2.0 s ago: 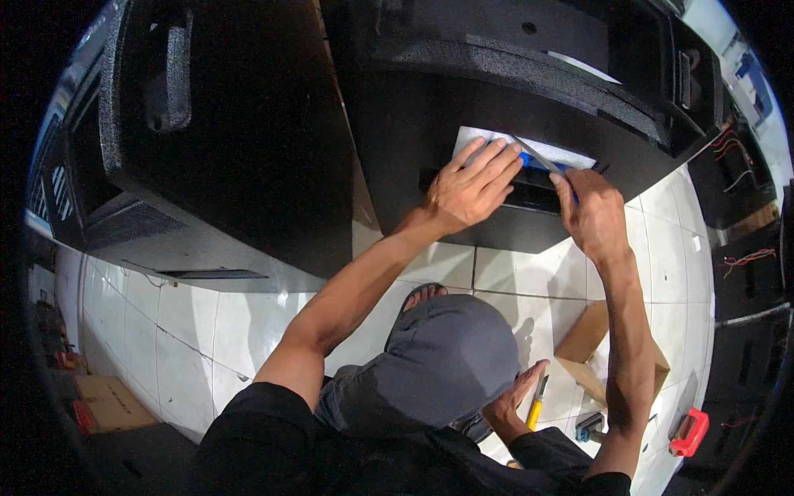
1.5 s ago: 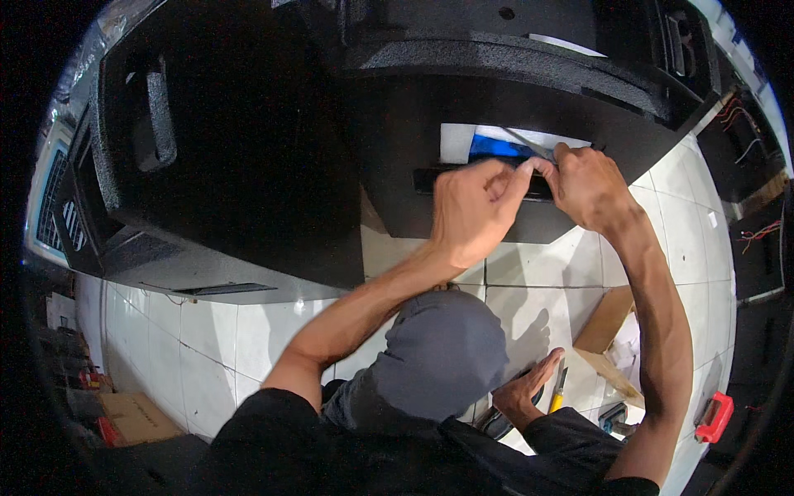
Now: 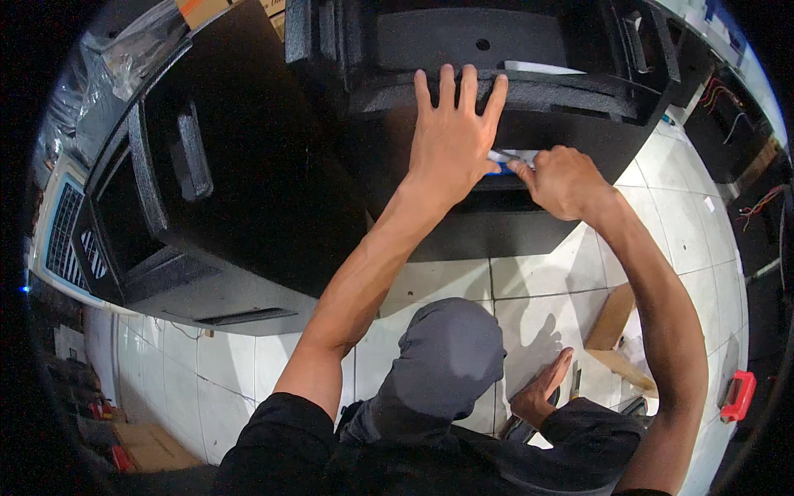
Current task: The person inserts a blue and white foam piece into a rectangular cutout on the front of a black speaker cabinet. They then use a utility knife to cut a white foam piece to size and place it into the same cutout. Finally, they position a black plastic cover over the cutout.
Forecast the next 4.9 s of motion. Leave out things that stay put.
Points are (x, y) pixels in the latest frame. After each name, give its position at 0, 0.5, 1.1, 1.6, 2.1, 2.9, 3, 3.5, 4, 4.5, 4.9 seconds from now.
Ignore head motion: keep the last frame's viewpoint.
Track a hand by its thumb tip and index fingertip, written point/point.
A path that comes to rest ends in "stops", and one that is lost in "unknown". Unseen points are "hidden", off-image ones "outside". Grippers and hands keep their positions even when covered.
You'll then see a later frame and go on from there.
blue-handled scissors: (520, 161) (513, 162) (499, 151) (508, 157) (512, 158) (517, 165) (518, 166) (521, 171) (592, 184) (576, 165) (569, 155)
left hand: (492, 159)/(498, 81) (501, 159)/(504, 79) (492, 157)/(495, 81) (482, 152)/(497, 75) (483, 144)/(500, 74) (494, 136)/(521, 63) (477, 138)/(498, 67) (471, 146)/(498, 76) (512, 154)/(515, 73) (536, 149)/(543, 75) (548, 143)/(548, 77)
right hand: (515, 166)/(544, 183) (511, 165)/(536, 184) (500, 159)/(519, 177) (517, 170)/(527, 163) (518, 166)/(524, 165) (525, 159)/(528, 162) (502, 152)/(507, 160) (527, 180)/(543, 186) (595, 194)/(612, 201) (582, 172)/(601, 181) (573, 162)/(592, 177)

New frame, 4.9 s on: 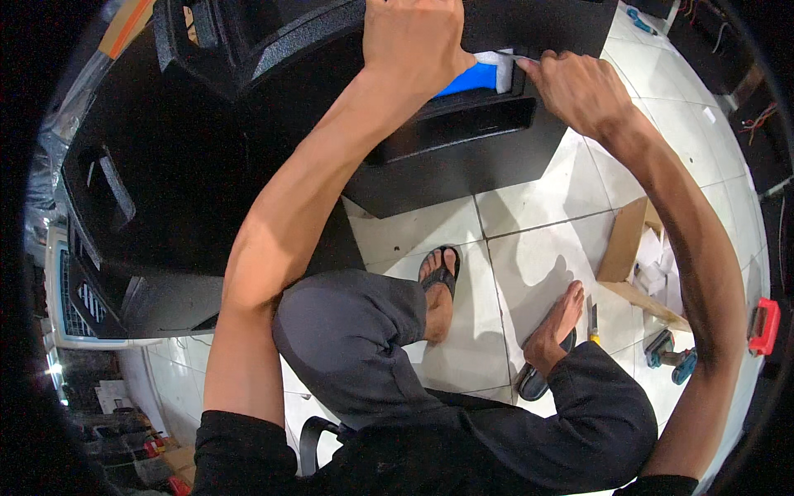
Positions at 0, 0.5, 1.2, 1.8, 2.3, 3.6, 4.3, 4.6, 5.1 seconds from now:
blue-handled scissors: (519, 58) (500, 46) (544, 103) (538, 76) (537, 72) (533, 87) (531, 76) (517, 66) (490, 51)
left hand: (483, 48)/outside (483, 43)/outside (469, 61)/outside (468, 60)/outside (468, 58)/outside (458, 64)/outside (438, 65)/outside (440, 57)/outside (451, 49)/outside
right hand: (523, 65)/(556, 81) (501, 50)/(512, 57) (539, 106)/(567, 131) (541, 86)/(570, 85) (533, 77)/(567, 81) (531, 89)/(560, 112) (532, 82)/(569, 96) (515, 75)/(556, 94) (515, 60)/(516, 51)

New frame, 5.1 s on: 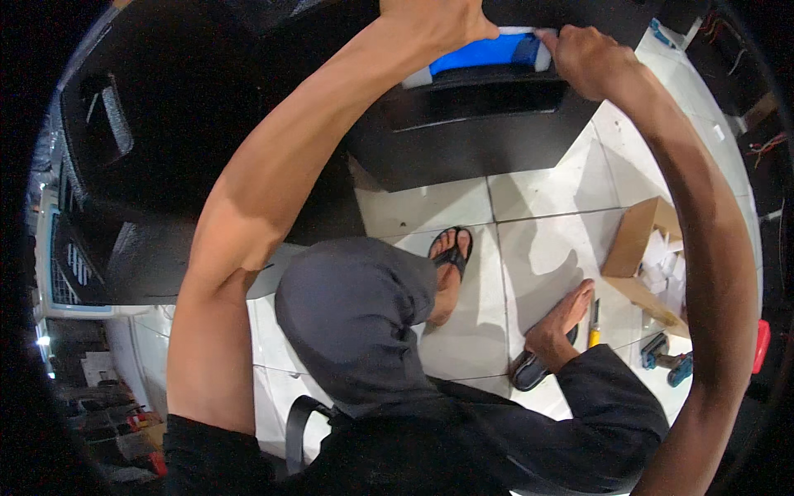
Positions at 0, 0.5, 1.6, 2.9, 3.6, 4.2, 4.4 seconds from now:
blue-handled scissors: (541, 35) (557, 47) (563, 57) (553, 50) (567, 53) (556, 41) (549, 46)
left hand: (510, 23)/outside (498, 36)/outside (501, 37)/outside (499, 39)/outside (505, 34)/outside stops
right hand: (565, 47)/(564, 39) (562, 56)/(577, 78) (572, 62)/(603, 87) (555, 53)/(585, 83) (570, 56)/(600, 90) (565, 55)/(580, 63) (556, 55)/(567, 61)

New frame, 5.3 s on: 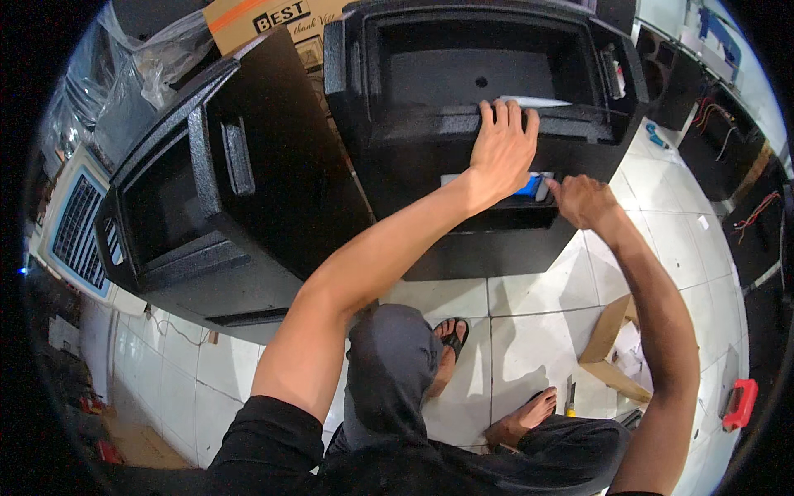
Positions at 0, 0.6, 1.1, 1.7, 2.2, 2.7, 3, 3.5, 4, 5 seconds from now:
blue-handled scissors: (550, 180) (546, 173) (565, 199) (563, 198) (534, 189) (530, 185) (516, 179) (528, 230) (516, 182) (504, 168)
left hand: (524, 162)/(525, 108) (529, 165)/(547, 112) (527, 163)/(545, 111) (488, 174)/(514, 108) (481, 173)/(503, 110) (492, 172)/(509, 116) (487, 170)/(500, 119) (459, 172)/(469, 108) (458, 170)/(468, 104) (468, 164)/(474, 101)
right hand: (551, 181)/(572, 202) (549, 182)/(555, 192) (569, 204)/(586, 224) (560, 201)/(582, 208) (530, 194)/(557, 198) (523, 186)/(553, 203) (516, 186)/(538, 210) (531, 236)/(557, 247) (511, 188)/(541, 192) (500, 171)/(523, 188)

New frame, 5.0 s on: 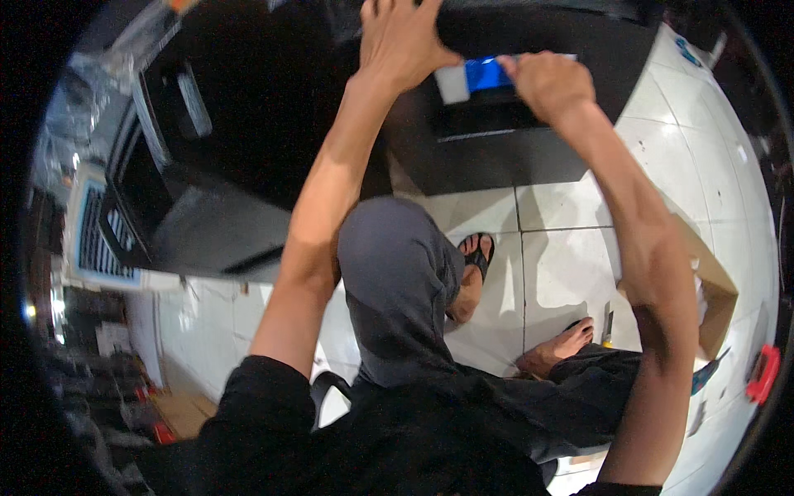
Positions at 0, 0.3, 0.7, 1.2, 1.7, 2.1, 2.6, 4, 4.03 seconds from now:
blue-handled scissors: (506, 60) (538, 84) (559, 74) (558, 75) (544, 67) (535, 66) (537, 65) (530, 64) (529, 65)
left hand: (460, 57)/outside (457, 69)/outside (505, 65)/outside (496, 61)/outside (499, 56)/outside (501, 54)/outside (491, 58)/outside (491, 50)/outside (493, 51)/outside
right hand: (501, 62)/(533, 81) (530, 87)/(567, 101) (553, 80)/(589, 87) (554, 80)/(587, 86) (540, 68)/(577, 92) (529, 61)/(555, 86) (536, 70)/(569, 98) (522, 69)/(555, 88) (521, 66)/(554, 85)

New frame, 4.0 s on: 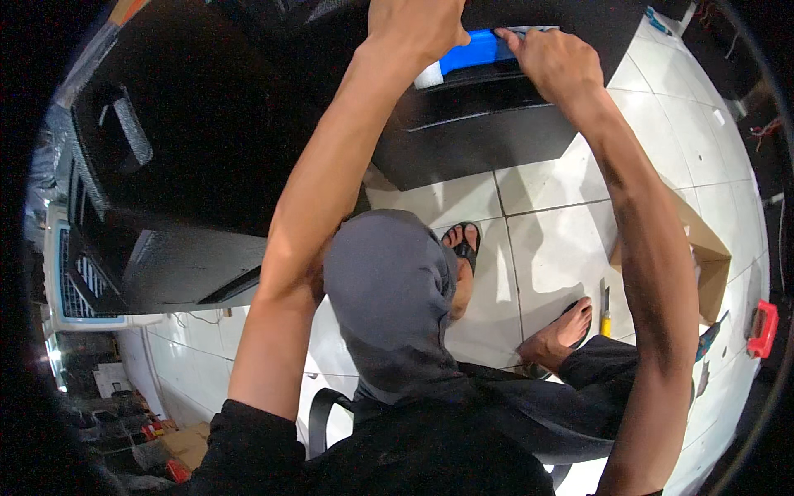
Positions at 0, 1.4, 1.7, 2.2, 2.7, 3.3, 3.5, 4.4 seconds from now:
blue-handled scissors: (510, 33) (506, 81) (520, 86) (481, 55) (466, 50) (480, 55) (482, 58) (514, 60)
left hand: (471, 19)/outside (430, 37)/outside (426, 37)/outside (421, 37)/outside (422, 38)/outside (427, 37)/outside (421, 37)/outside (415, 39)/outside
right hand: (502, 36)/(537, 54) (499, 75)/(521, 109) (517, 74)/(488, 98) (492, 38)/(456, 58) (486, 28)/(449, 45) (494, 25)/(468, 49) (492, 33)/(468, 51) (515, 57)/(502, 91)

